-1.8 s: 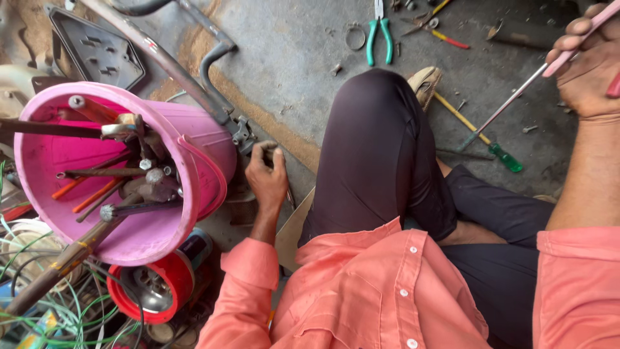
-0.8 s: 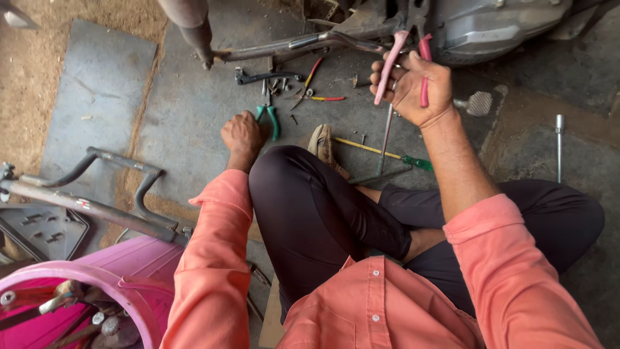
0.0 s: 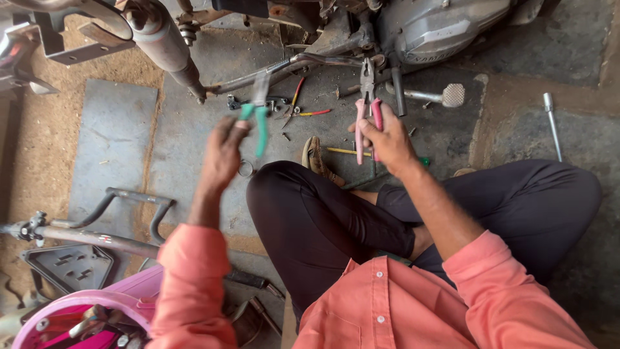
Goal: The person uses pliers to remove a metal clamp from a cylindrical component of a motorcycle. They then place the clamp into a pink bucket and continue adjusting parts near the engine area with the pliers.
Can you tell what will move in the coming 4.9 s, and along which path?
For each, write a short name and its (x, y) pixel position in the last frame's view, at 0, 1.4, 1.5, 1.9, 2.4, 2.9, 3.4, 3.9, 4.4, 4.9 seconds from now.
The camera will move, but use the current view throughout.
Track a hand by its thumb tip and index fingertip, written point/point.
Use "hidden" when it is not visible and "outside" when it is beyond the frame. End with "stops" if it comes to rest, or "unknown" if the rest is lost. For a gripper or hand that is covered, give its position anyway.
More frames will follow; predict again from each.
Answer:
pink and red handled pliers: (368, 109) (378, 69) (379, 71) (376, 68) (383, 53) (384, 52) (386, 48) (385, 49) (374, 55) (386, 45)
teal handled needle-nose pliers: (257, 111) (381, 67) (383, 67) (381, 73) (407, 53) (408, 49) (404, 44) (435, 38) (349, 16) (337, 16)
left hand: (244, 122)/(250, 126) (385, 81)/(381, 63) (385, 81)/(382, 68) (384, 76)/(381, 69) (395, 59)/(390, 61) (384, 67)/(387, 45) (380, 62)/(397, 36) (383, 56)/(399, 37) (389, 67)/(401, 59) (344, 54)/(397, 47)
right hand: (362, 121)/(361, 104) (402, 87)/(404, 87) (404, 86)/(401, 95) (409, 91)/(400, 96) (429, 79)/(420, 82) (431, 74)/(422, 80) (416, 74)/(411, 69) (453, 61)/(440, 70) (367, 69)/(373, 60) (353, 64)/(358, 50)

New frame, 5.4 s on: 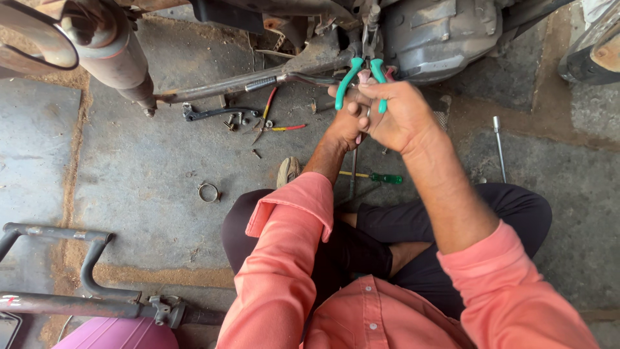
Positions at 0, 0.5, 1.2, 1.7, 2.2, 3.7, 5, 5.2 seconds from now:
pink and red handled pliers: (375, 74) (375, 74) (360, 86) (358, 94) (352, 96) (345, 113) (349, 141) (362, 156)
teal handled needle-nose pliers: (366, 64) (363, 60) (370, 49) (377, 61) (374, 61) (361, 57) (375, 58) (407, 93)
left hand: (377, 105)/(377, 83) (374, 82)/(386, 82) (368, 99)/(372, 88) (359, 108)/(357, 88) (353, 112)/(358, 105) (351, 127)/(352, 116) (363, 125)/(353, 127) (362, 139)/(348, 143)
right hand: (365, 84)/(358, 76) (363, 90)/(361, 73) (376, 50)/(342, 52) (377, 67)/(353, 74) (380, 60)/(350, 70) (352, 54)/(335, 56) (387, 46)/(353, 55) (412, 108)/(382, 102)

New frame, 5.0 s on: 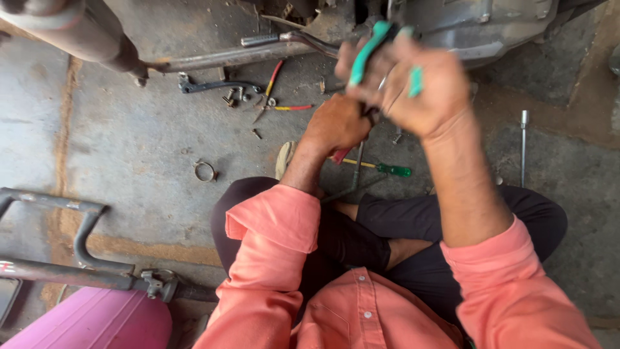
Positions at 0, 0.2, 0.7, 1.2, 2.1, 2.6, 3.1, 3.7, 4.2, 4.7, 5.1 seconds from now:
pink and red handled pliers: (354, 136) (368, 152) (393, 180) (392, 173) (383, 186) (377, 177) (377, 177) (391, 184) (448, 174) (403, 59) (407, 48)
teal handled needle-nose pliers: (392, 41) (427, 87) (465, 144) (460, 140) (444, 145) stops
small metal ring clamp: hidden hidden hidden hidden hidden hidden hidden (423, 216) (408, 169) (386, 103) (392, 90)
left hand: (374, 113)/(363, 114) (371, 129)/(356, 132) (385, 183)/(376, 177) (381, 173)/(376, 163) (382, 173)/(381, 154) (404, 67)/(386, 47) (395, 60)/(380, 34) (389, 180)/(382, 176) (403, 164)/(400, 135) (380, 62)/(368, 41) (381, 56)/(370, 33)
right hand: (410, 23)/(367, 32) (431, 105)/(397, 92) (451, 149)/(445, 143) (443, 139)/(443, 139) unknown

